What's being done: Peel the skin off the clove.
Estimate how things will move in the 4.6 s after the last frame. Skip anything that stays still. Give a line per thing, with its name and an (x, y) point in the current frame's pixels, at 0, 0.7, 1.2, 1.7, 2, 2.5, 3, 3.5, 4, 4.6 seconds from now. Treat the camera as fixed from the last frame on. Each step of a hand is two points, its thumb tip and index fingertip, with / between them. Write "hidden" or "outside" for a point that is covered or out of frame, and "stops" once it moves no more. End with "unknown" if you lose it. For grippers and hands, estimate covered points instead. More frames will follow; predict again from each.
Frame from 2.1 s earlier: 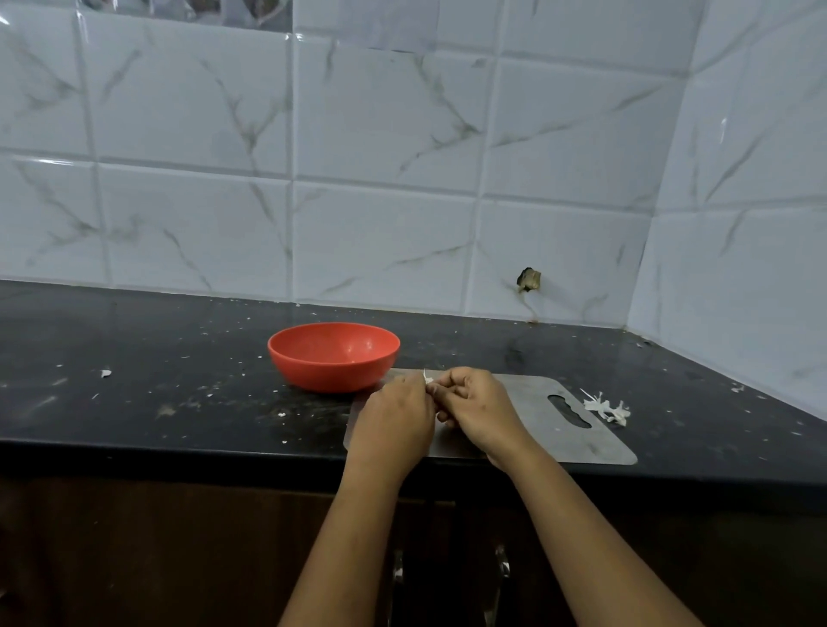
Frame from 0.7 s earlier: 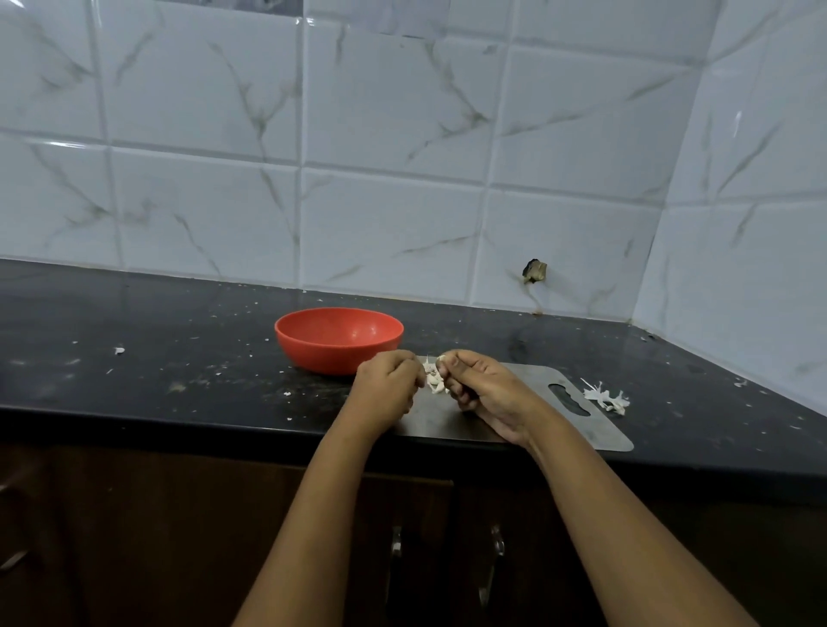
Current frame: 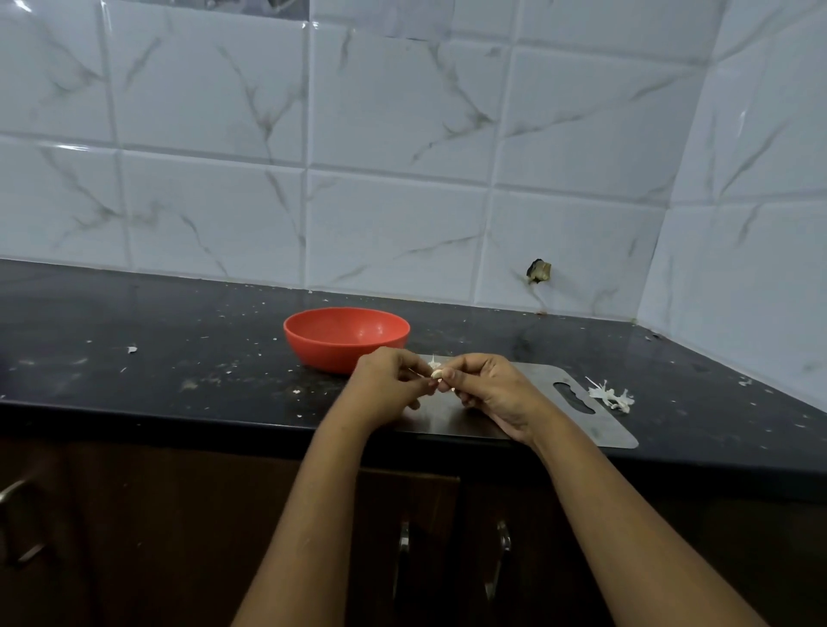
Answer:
small white garlic clove: (437, 374) (437, 377) (442, 373) (443, 370) (444, 365) (449, 362) (446, 363) (451, 373) (448, 372) (442, 371)
left hand: (432, 385)/(434, 381) (424, 370)/(431, 374) (424, 374)/(432, 384) (418, 380)/(421, 380) (414, 373)/(419, 373) (447, 372)/(450, 358) (439, 365)/(447, 354) (441, 374)/(451, 370) (435, 375)/(444, 369) (429, 370)/(441, 362)
right hand: (436, 373)/(435, 377) (438, 368)/(436, 375) (443, 367)/(437, 375) (445, 368)/(430, 363) (450, 365)/(438, 358) (452, 361)/(448, 363) (449, 363)/(442, 369) (454, 372)/(448, 384) (454, 367)/(447, 381) (445, 369)/(435, 377)

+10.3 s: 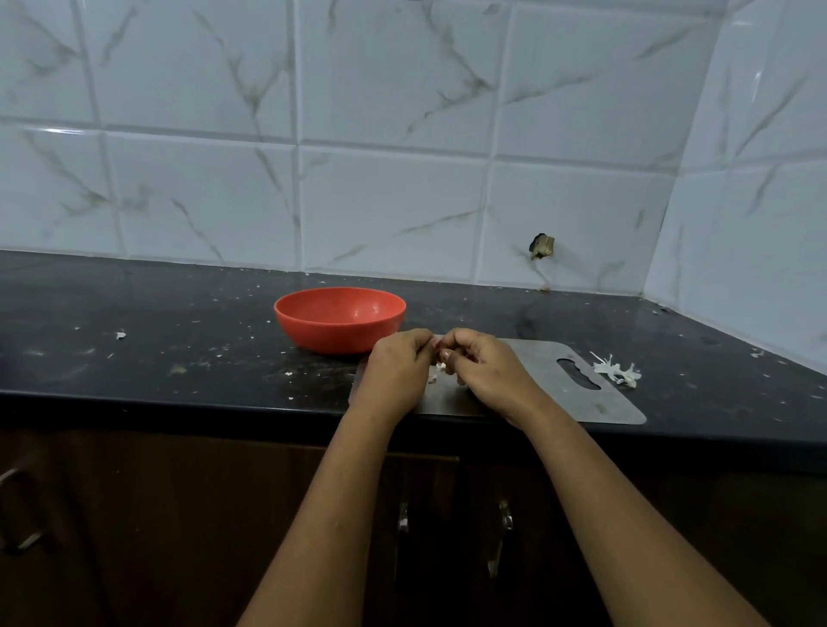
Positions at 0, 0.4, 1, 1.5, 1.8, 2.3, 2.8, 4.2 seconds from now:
left hand: (431, 339)/(436, 363) (435, 331)/(443, 366) (433, 326)/(438, 358) (422, 341)/(431, 339) (433, 353)/(438, 346) (441, 346)/(439, 345) (442, 346)/(442, 345) (452, 347)/(441, 367)
right hand: (439, 350)/(433, 358) (441, 350)/(438, 354) (445, 349)/(443, 350) (453, 352)/(442, 350) (437, 354)/(438, 343) (442, 346)/(446, 341) (443, 350)/(442, 342) (443, 340)/(454, 354)

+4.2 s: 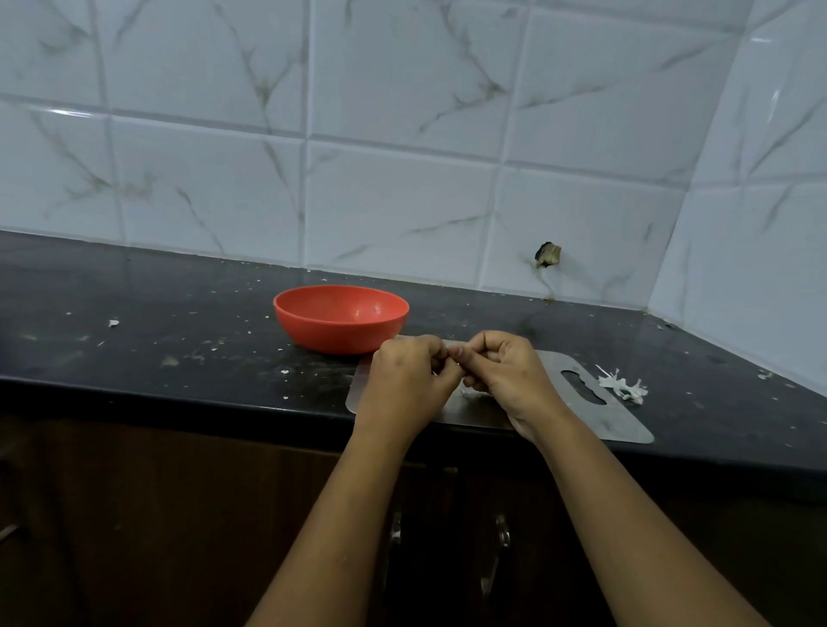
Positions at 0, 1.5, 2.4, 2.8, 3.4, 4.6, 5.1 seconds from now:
small white garlic clove: hidden (452, 348) (448, 349) (450, 356) (451, 360) hidden (475, 411)
left hand: (455, 353)/(443, 373) (443, 352)/(450, 350) (443, 351)/(451, 344) (448, 357)/(451, 353) (445, 361)/(448, 357) (419, 357)/(432, 360) (429, 366)/(440, 365)
right hand: (447, 345)/(457, 360) (458, 340)/(448, 347) (448, 349)/(445, 347) (453, 354)/(445, 358) (456, 359)/(445, 360) (457, 374)/(431, 373) (475, 351)/(464, 353)

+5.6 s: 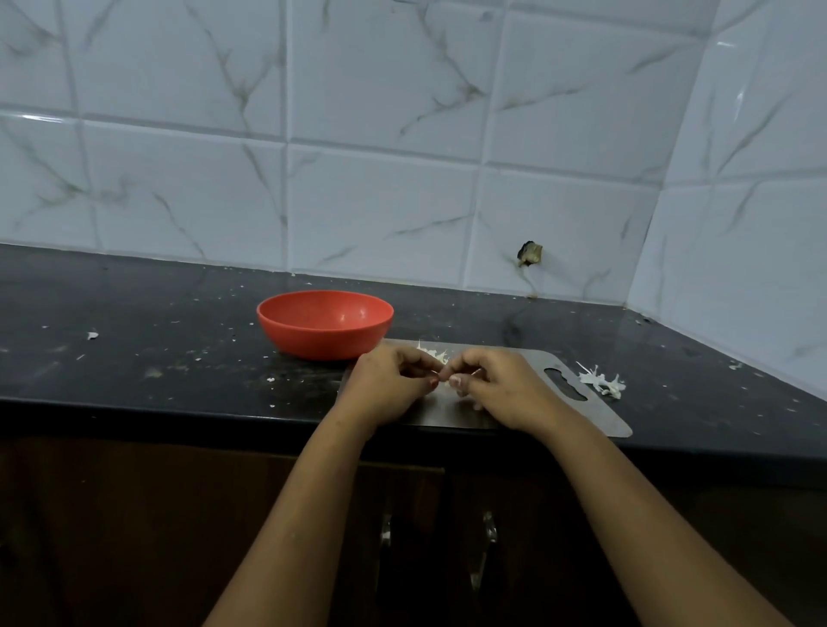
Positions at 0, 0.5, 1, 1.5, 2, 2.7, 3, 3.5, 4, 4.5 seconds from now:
small white garlic clove: (452, 383) (436, 369) (431, 366) (441, 358) (440, 356) (445, 358) (440, 354) (438, 356) (443, 358) (430, 350)
left hand: (436, 381)/(444, 366) (430, 367)/(435, 370) (428, 372)/(428, 367) (435, 358)/(438, 367) (429, 354)/(439, 358) (433, 359)/(440, 357) (433, 360)/(438, 352) (437, 362)/(440, 354) (448, 362)/(436, 344) (432, 362)/(415, 352)
right hand: (449, 377)/(439, 380) (434, 374)/(435, 360) (434, 370)/(432, 368) (442, 361)/(443, 361) (441, 359)/(441, 357) (455, 351)/(444, 354) (449, 355)/(440, 347) (441, 353)/(436, 345) (442, 359)/(442, 352) (445, 352)/(432, 340)

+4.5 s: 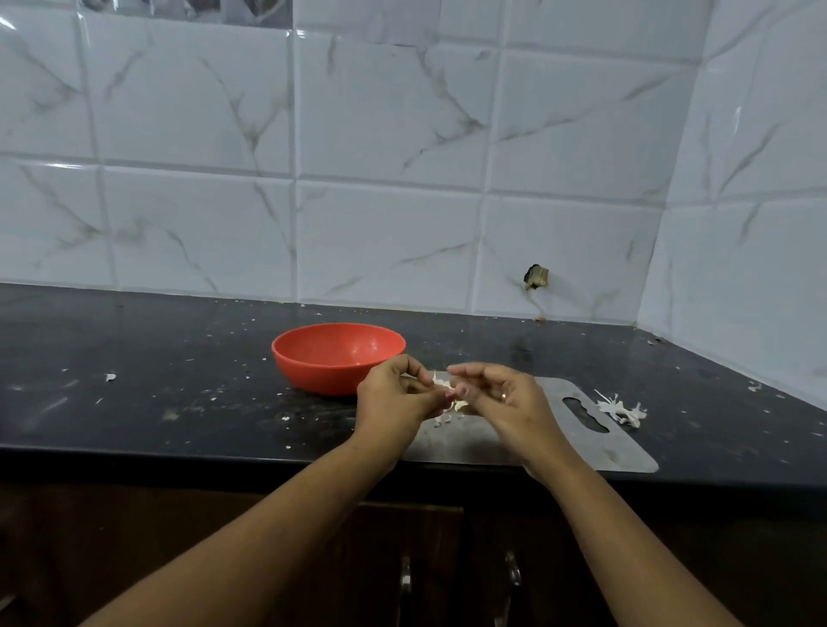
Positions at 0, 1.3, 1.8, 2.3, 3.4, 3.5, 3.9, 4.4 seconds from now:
garlic clove with papery skin: hidden (409, 388) (409, 388) (414, 385) (447, 377) (442, 377) (438, 375) (440, 370)
left hand: (446, 396)/(429, 387) (274, 321)/(281, 315) (372, 337)/(381, 335) (342, 367)/(328, 379) (449, 374)/(445, 385) (439, 376)/(442, 387) (429, 371)/(436, 377) (428, 372)/(433, 377)
right hand: (460, 386)/(446, 375) (378, 319)/(358, 320) (409, 387)/(404, 378) (421, 381)/(403, 379) (446, 372)/(444, 378) (448, 373)/(439, 374) (449, 377)/(435, 381) (447, 376)/(435, 392)

